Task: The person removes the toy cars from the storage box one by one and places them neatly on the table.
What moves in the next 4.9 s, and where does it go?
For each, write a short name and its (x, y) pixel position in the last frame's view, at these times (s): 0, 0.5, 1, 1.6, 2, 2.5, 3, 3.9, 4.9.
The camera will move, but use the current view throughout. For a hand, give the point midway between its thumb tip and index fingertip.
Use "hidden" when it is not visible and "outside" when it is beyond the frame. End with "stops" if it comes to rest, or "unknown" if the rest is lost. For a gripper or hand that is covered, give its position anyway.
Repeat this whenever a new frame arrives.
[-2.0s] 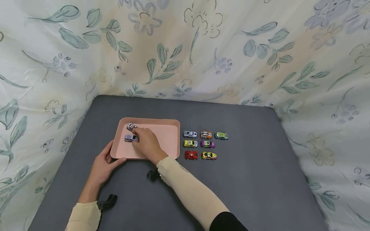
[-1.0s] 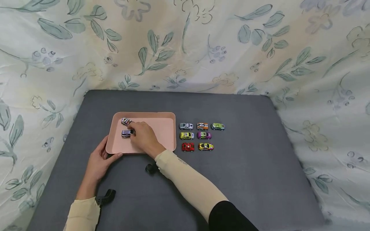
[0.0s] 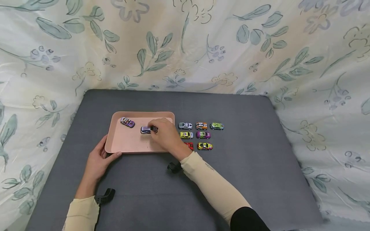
silver-blue toy car: (147, 130) (161, 129) (178, 127) (196, 127) (209, 129) (217, 131) (219, 133) stops
right hand: (150, 129) (165, 129) (181, 127) (199, 127) (212, 130) (221, 132) (224, 133) (223, 133) (187, 126)

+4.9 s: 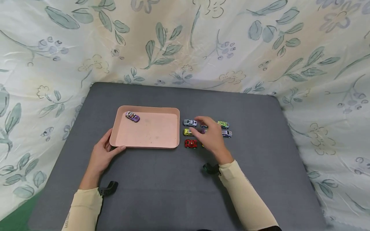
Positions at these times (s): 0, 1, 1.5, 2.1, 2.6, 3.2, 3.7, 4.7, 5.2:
purple and white toy car: (132, 117) (132, 117) (132, 117) (131, 116) (132, 116) (137, 115) (147, 119) (186, 126) (214, 134)
right hand: (193, 124) (139, 116) (134, 116) (130, 115) (133, 114) (138, 115) (150, 119) (190, 128) (218, 136)

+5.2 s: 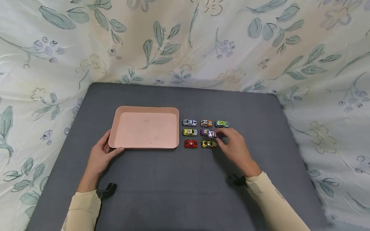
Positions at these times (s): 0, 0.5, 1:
purple and white toy car: (214, 134) (223, 139) (225, 143)
right hand: (217, 137) (227, 140) (229, 143)

